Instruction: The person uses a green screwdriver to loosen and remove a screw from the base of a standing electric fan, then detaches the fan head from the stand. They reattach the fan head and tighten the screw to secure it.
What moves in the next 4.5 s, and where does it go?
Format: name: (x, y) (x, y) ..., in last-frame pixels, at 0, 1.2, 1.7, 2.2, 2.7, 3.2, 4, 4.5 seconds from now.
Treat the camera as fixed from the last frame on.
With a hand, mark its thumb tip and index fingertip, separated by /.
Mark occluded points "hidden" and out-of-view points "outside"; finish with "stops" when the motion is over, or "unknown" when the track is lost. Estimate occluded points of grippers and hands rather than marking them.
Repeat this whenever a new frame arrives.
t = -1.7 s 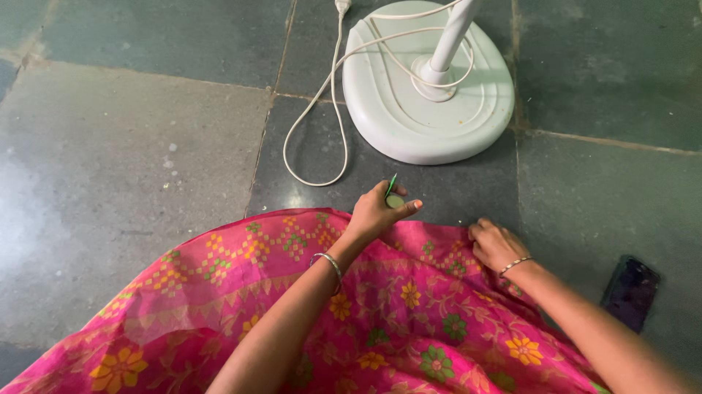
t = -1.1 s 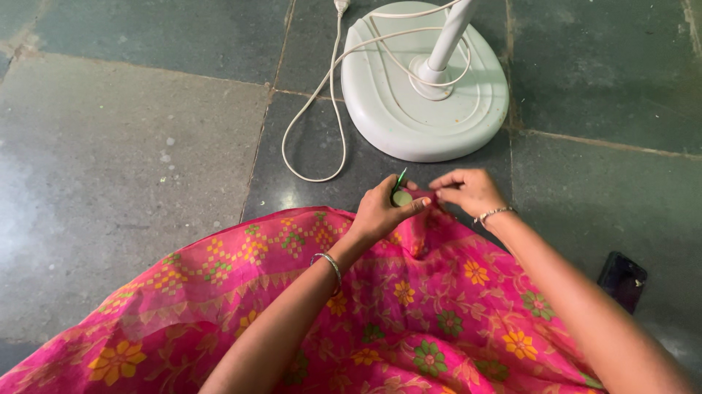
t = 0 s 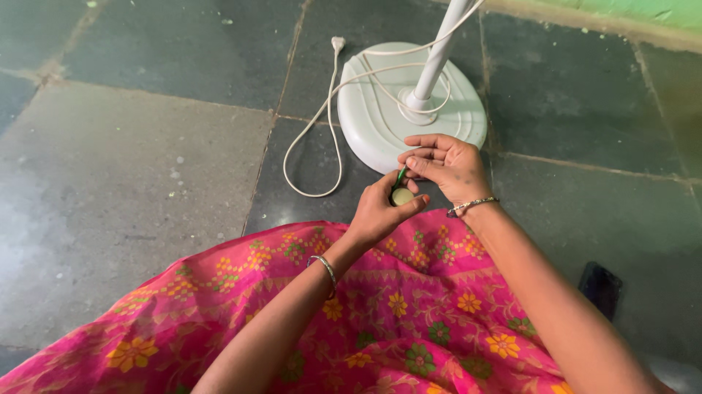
green screwdriver: (399, 180) (559, 107) outside outside (401, 5) (362, 102) (421, 109) (427, 121)
small round cream cap: (403, 197) (555, 147) outside outside (396, 17) hidden hidden hidden
left hand: (424, 201)/(412, 190) (618, 159)/(578, 140) outside outside (421, 6)/(421, 16) (378, 80)/(378, 90) (372, 103)/(373, 100) (370, 102)/(370, 100)
right hand: (412, 162)/(409, 142) (613, 67)/(611, 8) outside outside outside (412, 115)/(412, 113) (420, 112)/(422, 106) (425, 122)/(425, 116)

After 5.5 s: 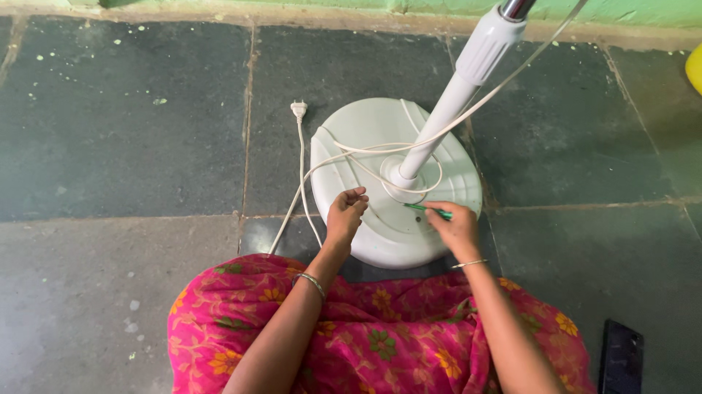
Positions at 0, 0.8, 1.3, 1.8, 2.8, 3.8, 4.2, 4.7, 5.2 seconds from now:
green screwdriver: (433, 211) (433, 203) (404, 196) (390, 197) (430, 213) (438, 200) (430, 212) (418, 218) (395, 209)
right hand: (428, 212)/(426, 204) (431, 213)/(435, 202) (403, 201)/(404, 187) (397, 213)/(388, 196) (446, 225)/(423, 211) (440, 211)/(441, 197) (428, 220)/(433, 211) (420, 221)/(418, 213) (406, 218)/(396, 206)

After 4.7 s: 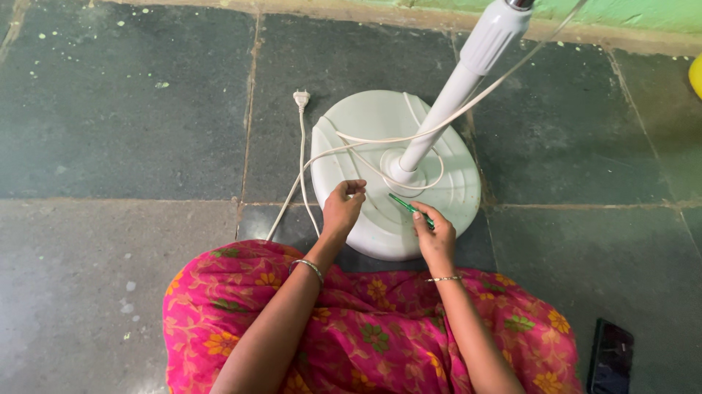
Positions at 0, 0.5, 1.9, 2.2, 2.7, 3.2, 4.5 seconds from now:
green screwdriver: (412, 210) (389, 201) (408, 220) (407, 218) (401, 214) (404, 219) (410, 223)
left hand: (361, 196)/(362, 185) (354, 193)/(354, 183) (344, 189)/(336, 172) (344, 191)/(336, 174) (340, 180)/(332, 172) stops
right hand: (414, 213)/(413, 205) (400, 209)/(391, 197) (409, 220)/(406, 214) (404, 216)/(403, 210) (405, 217)/(403, 213) (403, 217)/(403, 214) (407, 228)/(409, 223)

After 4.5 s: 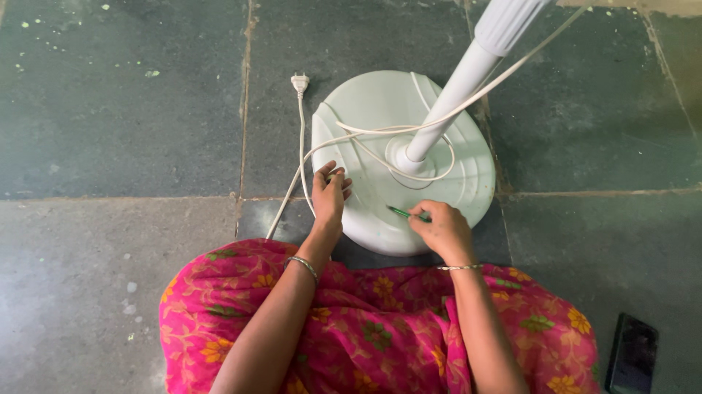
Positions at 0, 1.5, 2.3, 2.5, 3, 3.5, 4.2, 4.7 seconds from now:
green screwdriver: (414, 216) (474, 195) (469, 187) (469, 203) (462, 223) (416, 231) (370, 166) (406, 197)
left hand: (338, 174)/(334, 164) (342, 176)/(339, 165) (344, 177)/(340, 166) (345, 176)/(341, 165) (343, 176)/(340, 165) (344, 174)/(341, 164) (330, 169)/(324, 159) (346, 169)/(349, 173)
right hand: (410, 221)/(413, 215) (467, 198)/(473, 191) (462, 190)/(467, 183) (461, 206)/(469, 199) (453, 228)/(461, 222) (410, 236)/(417, 231) (365, 171)/(369, 164) (400, 203)/(401, 193)

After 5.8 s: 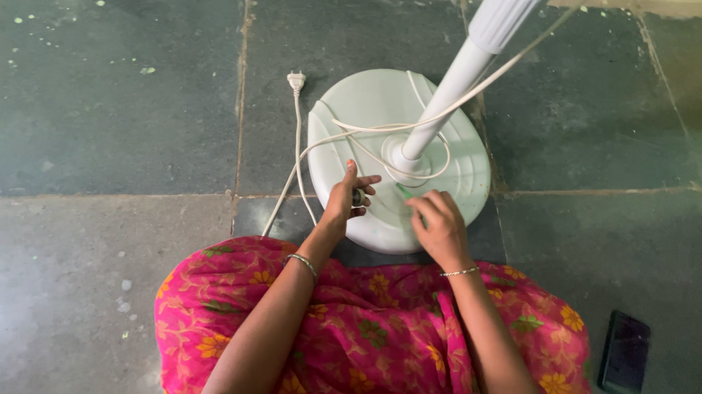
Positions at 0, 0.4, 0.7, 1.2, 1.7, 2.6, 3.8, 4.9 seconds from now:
green screwdriver: (410, 198) (412, 206) (408, 207) (437, 201) (399, 216) (430, 198) (475, 201) outside
left hand: (350, 162)/(379, 182) (391, 187)/(385, 197) (385, 190)/(384, 200) (360, 173)/(364, 186) (385, 181)/(386, 182) (382, 184)/(381, 189) (398, 149)/(407, 154) unknown
right hand: (416, 211)/(411, 203) (410, 213)/(410, 203) (413, 214)/(410, 208) (445, 206)/(442, 205) (410, 220)/(407, 219) (410, 205)/(420, 204) (470, 224)/(487, 188) outside

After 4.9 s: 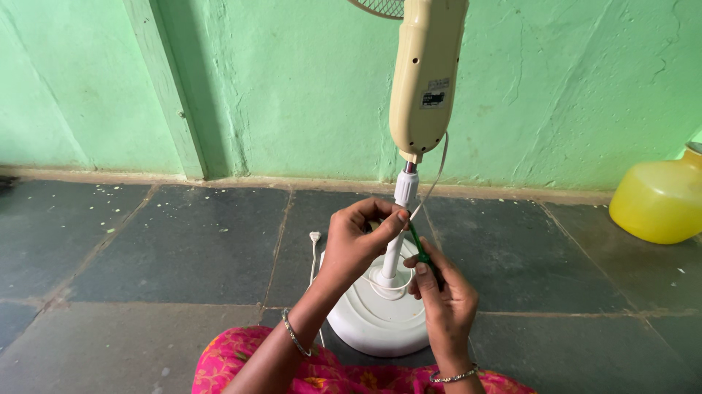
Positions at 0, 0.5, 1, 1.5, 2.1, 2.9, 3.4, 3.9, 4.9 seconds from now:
green screwdriver: (422, 253) (425, 250) (426, 248) (431, 228) (432, 245) (399, 310) (387, 293) (376, 287) (385, 286)
small dark metal washer: hidden hidden (416, 215) (401, 257) (388, 291) (388, 291) hidden hidden (390, 258)
left hand: (402, 214)/(404, 219) (410, 212)/(408, 212) (411, 206)/(414, 209) (401, 214)/(407, 215) (378, 254)/(382, 251) (377, 301)/(379, 291) (385, 303)/(382, 294) (377, 296)/(373, 293) (385, 296)/(382, 288)
right hand: (421, 268)/(423, 242) (425, 263)/(427, 239) (427, 259)/(427, 237) (429, 236)/(431, 219) (430, 251)/(429, 244) (398, 307)/(399, 307) (393, 292)/(389, 293) (389, 298)/(390, 295) (395, 254)/(393, 256)

